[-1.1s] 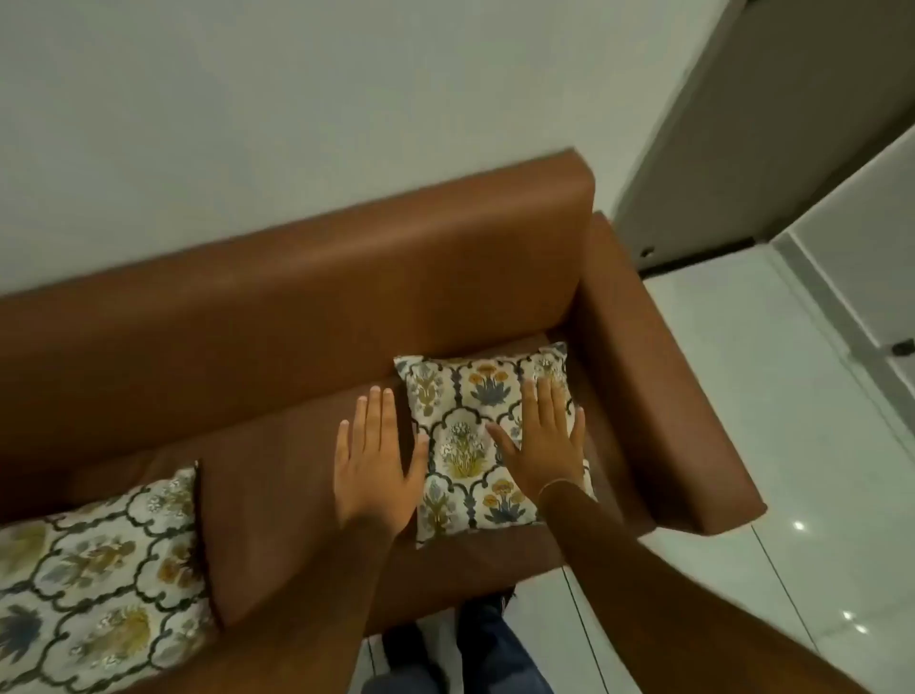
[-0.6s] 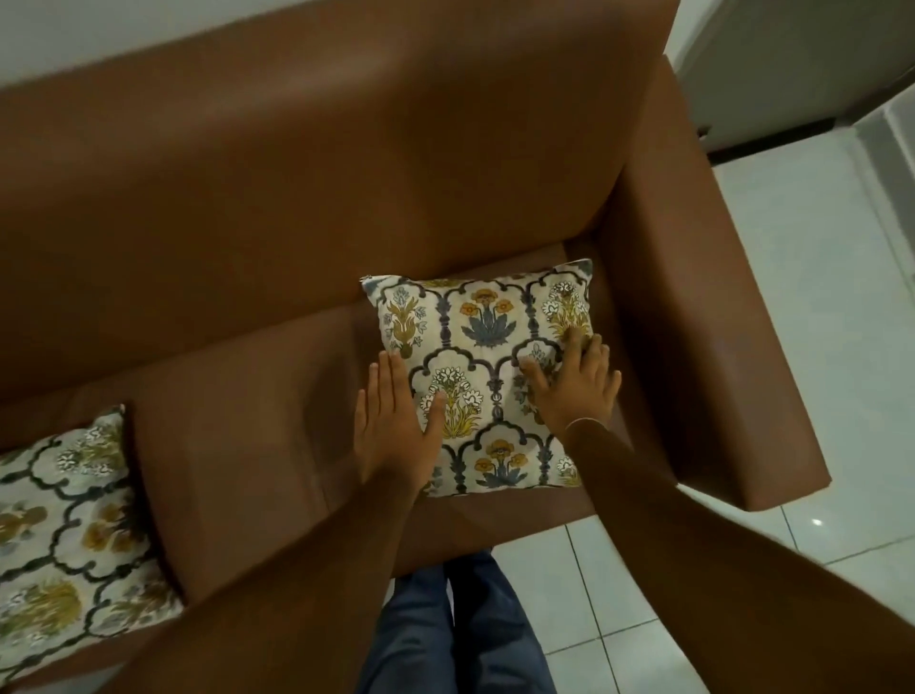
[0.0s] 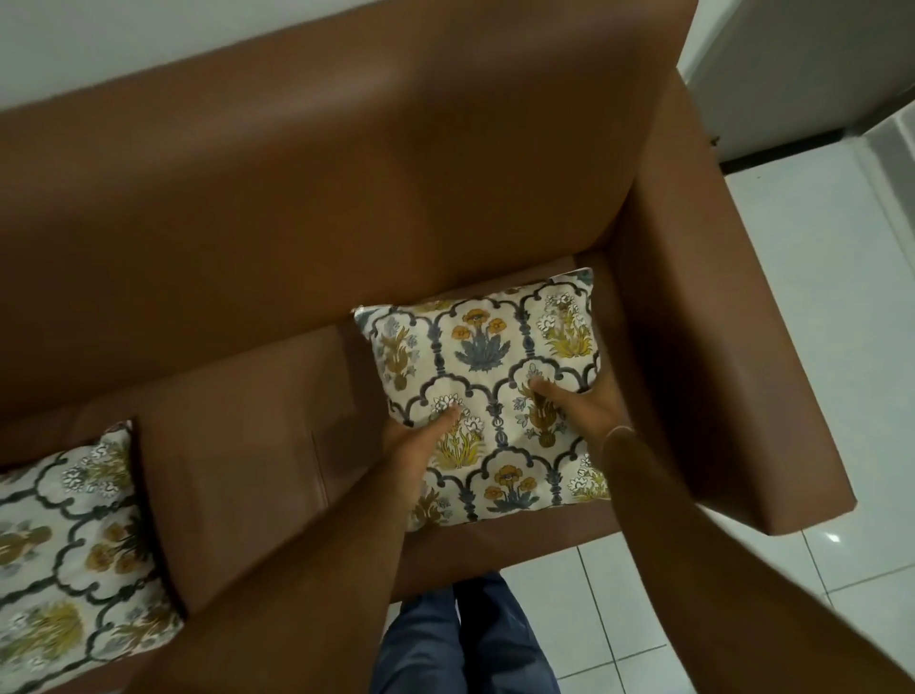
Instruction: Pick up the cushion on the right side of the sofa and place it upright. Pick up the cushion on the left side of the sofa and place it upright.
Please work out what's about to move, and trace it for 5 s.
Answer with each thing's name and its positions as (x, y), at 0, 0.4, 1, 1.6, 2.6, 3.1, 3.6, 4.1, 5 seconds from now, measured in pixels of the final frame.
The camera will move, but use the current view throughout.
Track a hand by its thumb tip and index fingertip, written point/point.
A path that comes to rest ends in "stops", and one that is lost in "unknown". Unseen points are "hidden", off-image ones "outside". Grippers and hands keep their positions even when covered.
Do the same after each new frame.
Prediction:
floral patterned cushion: (486, 401) (405, 337) (402, 266) (426, 272) stops
floral patterned cushion: (60, 561) (60, 561) (60, 561) (60, 561) (60, 561) (29, 581) (71, 492) (81, 365) outside
left hand: (464, 407)/(421, 393) (386, 409)/(321, 384) (363, 339)/(304, 304) (330, 453)/(279, 404) outside outside outside (9, 434)/outside outside
right hand: (530, 383)/(566, 350) (486, 386)/(518, 327) (477, 302)/(515, 250) (423, 405)/(468, 349) (4, 563)/(64, 498) (8, 555)/(117, 517) (102, 515)/(148, 458) (137, 397)/(186, 334) (38, 431)/(77, 333)

